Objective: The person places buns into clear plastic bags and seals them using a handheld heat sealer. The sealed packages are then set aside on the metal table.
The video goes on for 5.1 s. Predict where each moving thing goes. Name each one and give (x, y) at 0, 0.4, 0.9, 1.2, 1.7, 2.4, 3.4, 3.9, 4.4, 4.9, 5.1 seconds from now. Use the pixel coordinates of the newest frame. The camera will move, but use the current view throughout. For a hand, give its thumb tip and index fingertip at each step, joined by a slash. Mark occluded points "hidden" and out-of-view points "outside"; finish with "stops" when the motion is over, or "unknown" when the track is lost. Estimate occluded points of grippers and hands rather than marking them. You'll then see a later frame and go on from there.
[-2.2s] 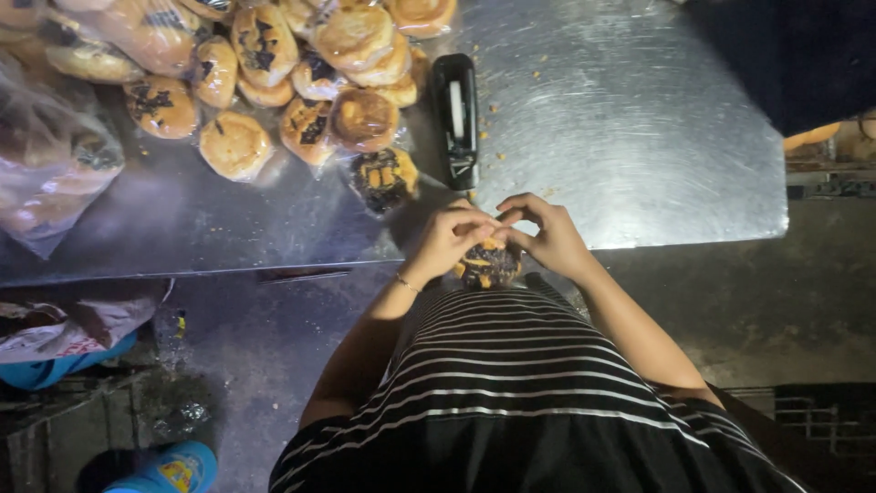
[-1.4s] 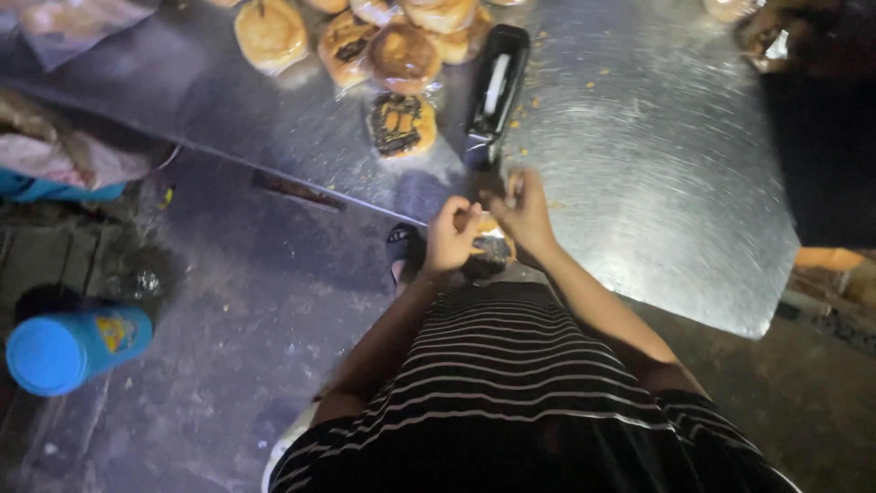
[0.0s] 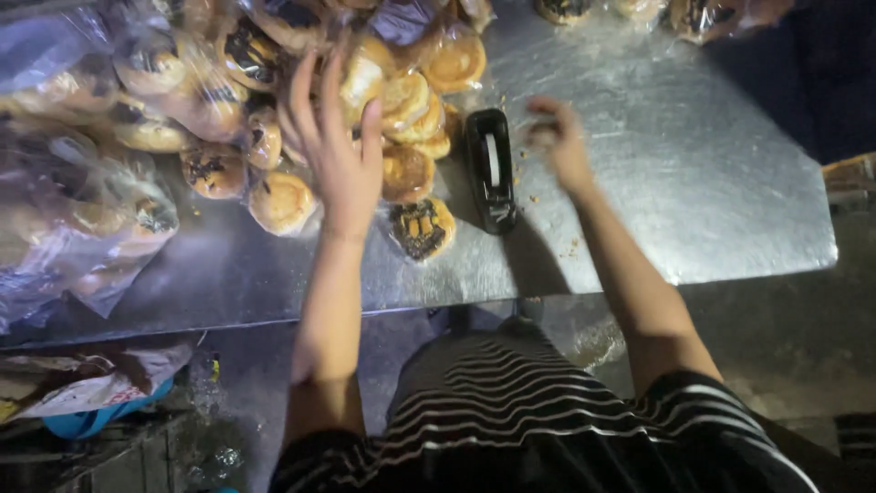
bagged bun with dark topping: (361, 75) (341, 64) stops
bagged bun with dark topping: hidden outside (610, 277) (619, 261) (530, 303) (474, 278) (498, 258) (536, 254) (396, 91) (393, 103) (393, 103)
bagged bun with dark topping: hidden hidden (588, 82) (588, 82) (588, 82) (588, 82) (588, 82) (588, 82) (588, 82) (602, 244) (568, 275)
left hand: (379, 110)/(349, 75) (497, 291)/(505, 282) (615, 239)/(601, 224) (622, 261)/(621, 251) (537, 270)/(535, 274) (479, 280)/(473, 259) (484, 239)/(477, 243) (562, 250)/(556, 261) (460, 117)/(418, 98) (595, 247)/(598, 223) (558, 243)/(550, 234)
right hand: (528, 145)/(535, 112) outside/(613, 5) (634, 193)/(641, 197) (688, 203)/(696, 213) (551, 292)/(549, 287) (481, 283)/(477, 268) (505, 208)/(508, 219) (544, 240)/(542, 221) (596, 118)/(643, 70) (633, 186)/(623, 169) (630, 199)/(623, 164)

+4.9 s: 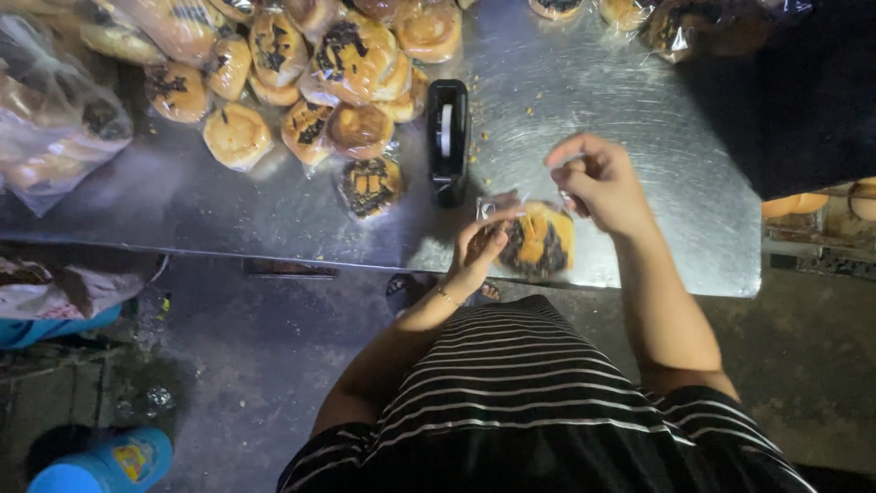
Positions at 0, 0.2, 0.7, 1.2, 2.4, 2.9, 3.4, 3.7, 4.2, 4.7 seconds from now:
bagged bun with dark topping: (535, 238) (496, 262) (399, 283) (409, 277) (466, 275) (435, 249) (383, 242) (250, 57) (275, 119) (280, 110)
left hand: (509, 229)/(518, 208) (473, 218)/(471, 209) (399, 233)/(390, 249) (393, 267)/(394, 265) (450, 256)/(444, 255) (415, 224)/(414, 230) (380, 201)/(381, 187) (276, 100)/(270, 76) (316, 145)/(293, 122) (307, 245)/(278, 233)
right hand: (557, 178)/(550, 160) (544, 186)/(550, 154) (395, 270)/(401, 267) (403, 255)/(412, 231) (462, 184)/(476, 169) (452, 211)/(451, 204) (366, 271)/(374, 208) (575, 434)/(599, 391) (588, 446)/(694, 480) unknown

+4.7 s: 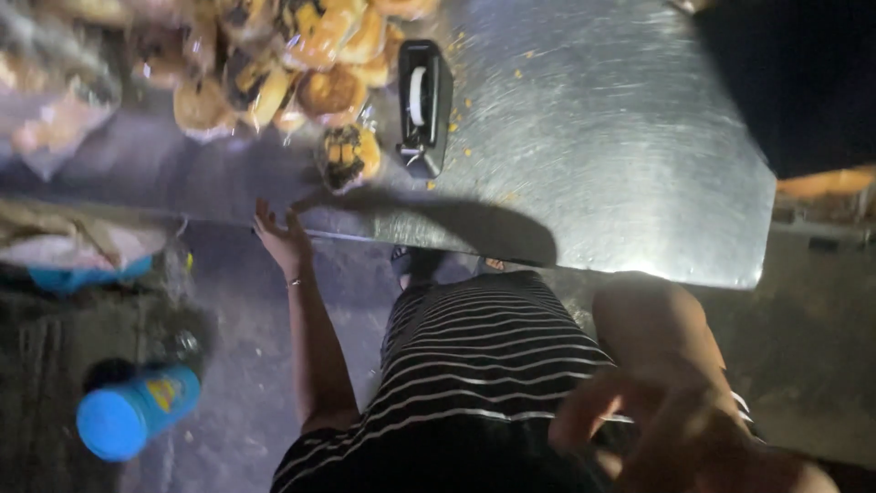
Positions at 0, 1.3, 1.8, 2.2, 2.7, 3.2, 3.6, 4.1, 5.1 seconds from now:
bagged bun with dark topping: hidden (474, 229) (383, 244) (387, 242) (429, 226) (461, 212) (451, 213) (423, 207) outside
left hand: (288, 213)/(258, 201) (426, 206)/(428, 203) (349, 188)/(353, 188) (361, 212)/(357, 207) (419, 204)/(415, 195) (443, 186)/(426, 179) (424, 190)/(412, 190) (383, 165)/(374, 168) (311, 263)/(293, 250)

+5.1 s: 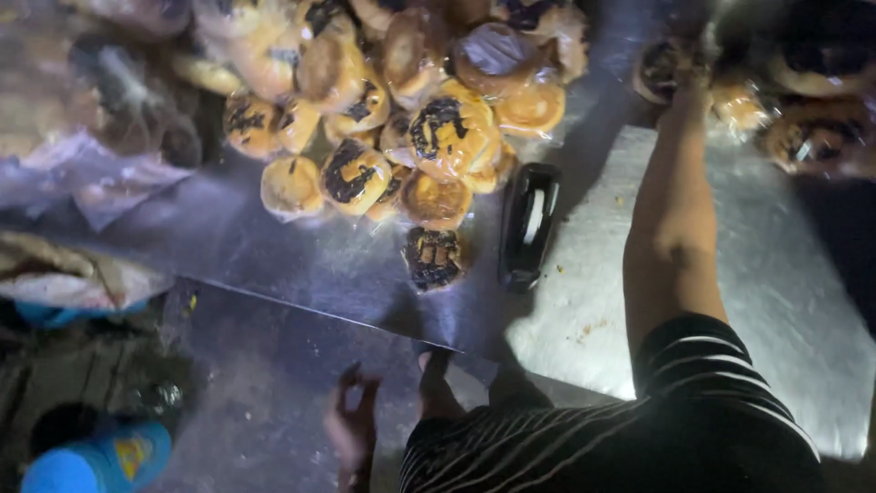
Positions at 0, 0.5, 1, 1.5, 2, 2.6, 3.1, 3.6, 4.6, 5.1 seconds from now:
bagged bun with dark topping: (664, 70) (617, 279) (601, 416) (469, 404) (453, 340) (493, 333) (521, 335) (560, 315) (351, 124) (351, 124)
bagged bun with dark topping: (819, 63) (819, 63) hidden hidden hidden hidden hidden hidden (537, 347) (440, 363)
left hand: (375, 379)/(359, 366) (561, 315)/(549, 281) (579, 329)/(580, 321) (500, 349)/(489, 332) (482, 321)/(484, 295) (500, 297)/(492, 298) (512, 300)/(511, 309) (522, 292)/(520, 284) (502, 345)/(525, 294) (438, 298)/(446, 297)
right hand: (670, 63)/(691, 70) (617, 270)/(618, 255) (595, 366)/(595, 358) (503, 330)/(496, 321) (483, 323)/(479, 316) (522, 253)/(532, 255) (534, 307)/(535, 299) (580, 320)/(588, 279) (574, 291)/(561, 268) (450, 331)/(458, 313)

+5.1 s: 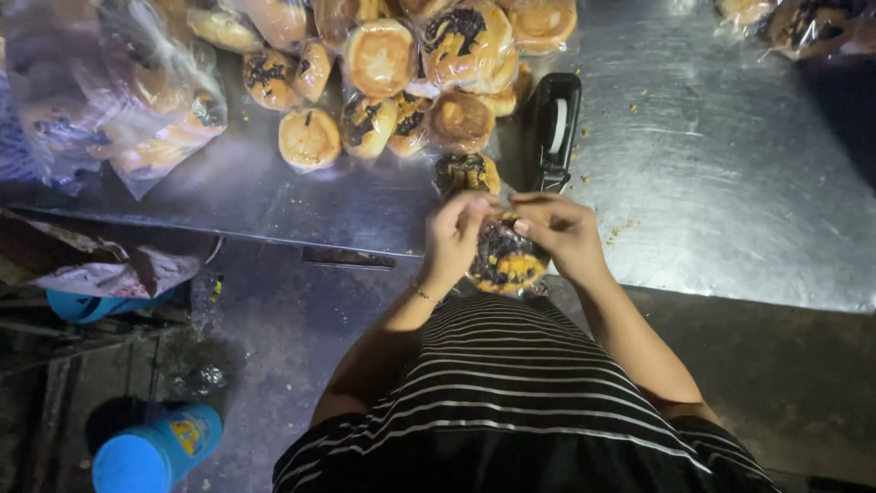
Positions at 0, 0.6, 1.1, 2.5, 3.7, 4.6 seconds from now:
bagged bun with dark topping: (505, 256) (514, 285) (578, 285) (530, 231) outside hidden
bagged bun with dark topping: (810, 25) (810, 25) (810, 25) (810, 25) (810, 25) (634, 225)
left hand: (494, 200)/(499, 200) (536, 250)/(529, 246) (596, 248)/(598, 245) (523, 204)/(514, 211) (481, 237)/(487, 224) (637, 199)/(635, 191)
right hand: (508, 229)/(513, 214) (550, 247)/(544, 223) (591, 251)/(591, 218) (562, 205)/(563, 206) (729, 33)/(742, 26) (651, 222)/(663, 213)

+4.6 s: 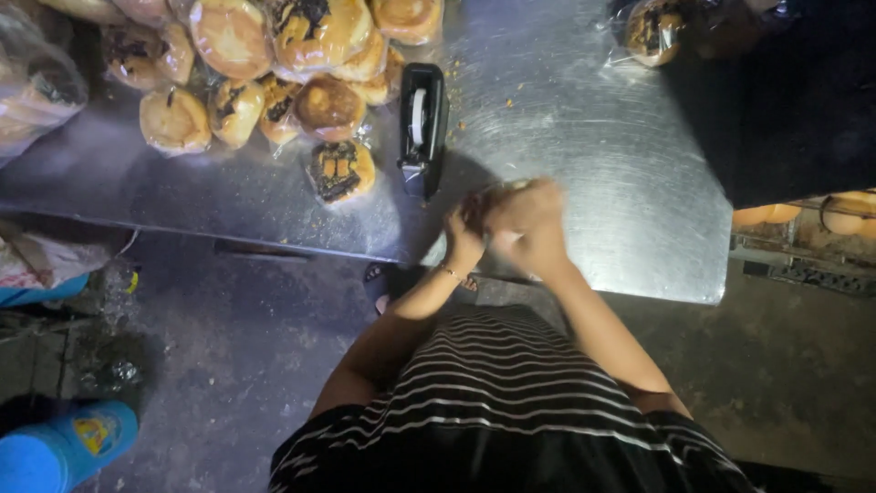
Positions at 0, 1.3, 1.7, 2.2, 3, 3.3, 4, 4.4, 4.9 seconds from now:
bagged bun with dark topping: (504, 219) (372, 264) (411, 252) (445, 224) (419, 227) (409, 231) outside outside hidden
bagged bun with dark topping: (654, 32) (654, 32) (654, 32) (654, 32) (654, 32) (654, 32) (654, 32) (653, 27) (537, 108)
left hand: (487, 192)/(489, 184) (360, 238)/(351, 232) (406, 233)/(407, 232) (439, 216)/(432, 215) (396, 209)/(391, 215) (390, 209)/(387, 212) (276, 49)/(269, 19) (338, 248)/(351, 239) (498, 231)/(473, 177)
right hand: (492, 215)/(505, 207) (352, 231)/(356, 230) (404, 230)/(419, 204) (448, 218)/(445, 216) (418, 183)/(423, 181) (411, 215)/(404, 208) (528, 111)/(521, 95) (611, 28)/outside (585, 95)/(583, 101)

